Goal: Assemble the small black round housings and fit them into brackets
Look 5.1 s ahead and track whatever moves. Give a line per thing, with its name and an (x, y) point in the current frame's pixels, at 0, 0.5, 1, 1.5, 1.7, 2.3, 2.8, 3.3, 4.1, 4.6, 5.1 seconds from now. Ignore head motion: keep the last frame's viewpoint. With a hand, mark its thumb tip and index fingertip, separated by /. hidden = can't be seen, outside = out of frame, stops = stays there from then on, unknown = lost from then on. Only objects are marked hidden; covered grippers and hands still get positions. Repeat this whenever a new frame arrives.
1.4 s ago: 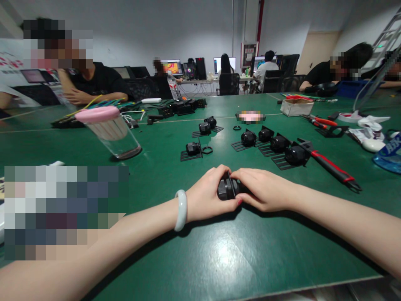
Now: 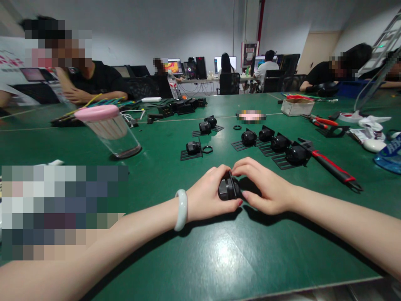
right hand: (245, 197)/(233, 181) (242, 198)/(233, 194) (244, 199)/(233, 189) (242, 200)/(231, 185) (241, 196)/(230, 183) (243, 198)/(229, 181) (244, 200)/(228, 183) stops

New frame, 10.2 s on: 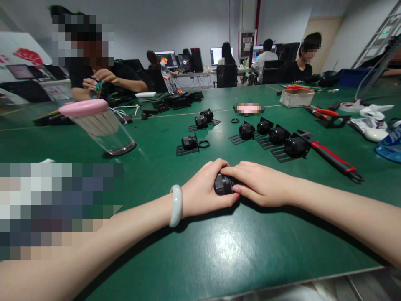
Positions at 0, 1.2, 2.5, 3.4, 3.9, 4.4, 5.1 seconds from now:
right hand: (236, 191)/(220, 176) (241, 195)/(221, 176) (238, 196)/(227, 177) (238, 195)/(230, 178) stops

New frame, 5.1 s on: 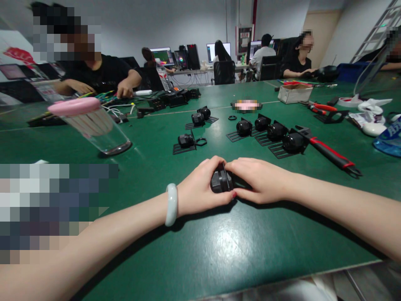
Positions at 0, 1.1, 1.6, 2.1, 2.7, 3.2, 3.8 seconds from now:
right hand: (235, 194)/(226, 178) (235, 192)/(226, 177) (234, 193)/(225, 176) (231, 187)/(229, 180) (233, 189)/(230, 176) (236, 191)/(227, 175) (235, 193)/(225, 175)

